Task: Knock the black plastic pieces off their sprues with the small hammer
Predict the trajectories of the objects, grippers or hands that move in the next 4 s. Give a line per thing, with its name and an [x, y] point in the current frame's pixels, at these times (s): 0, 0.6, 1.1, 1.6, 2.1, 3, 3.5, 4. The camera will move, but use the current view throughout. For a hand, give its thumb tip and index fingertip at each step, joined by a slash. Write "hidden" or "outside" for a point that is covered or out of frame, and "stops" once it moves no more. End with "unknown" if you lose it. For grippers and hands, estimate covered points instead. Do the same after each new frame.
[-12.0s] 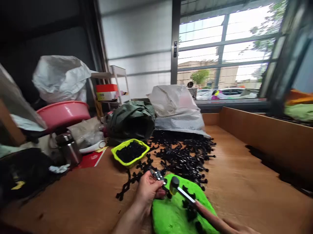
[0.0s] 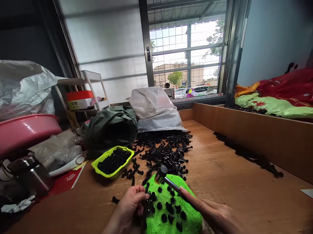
small hammer with yellow tip: [173, 186] [179, 187] [184, 188] [180, 178] [171, 184] [193, 179] [192, 184] hidden
black plastic sprue with knobs: [148, 203] [154, 186] [155, 187] [155, 188] [154, 188] [151, 180] [154, 188] [153, 189]
left hand: [150, 193]/[144, 194] [153, 178]/[147, 178] [153, 179]/[148, 179] [153, 179]/[147, 179] [151, 179]/[144, 179] [154, 173]/[151, 172] [160, 181]/[160, 182] [158, 181]/[161, 183]

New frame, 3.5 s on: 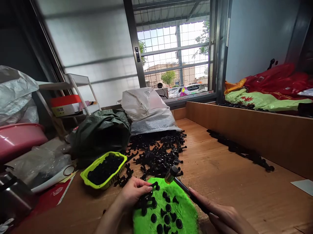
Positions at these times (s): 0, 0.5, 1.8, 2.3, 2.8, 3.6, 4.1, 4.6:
small hammer with yellow tip: [186, 190] hidden [177, 179] [174, 180] [172, 182] [172, 169] [169, 182] [165, 176]

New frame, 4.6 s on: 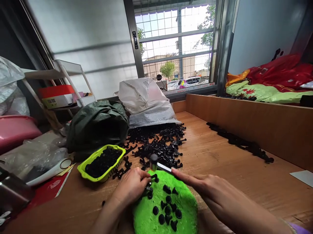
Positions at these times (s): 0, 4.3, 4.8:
branched black plastic sprue: hidden [132, 191] [136, 198]

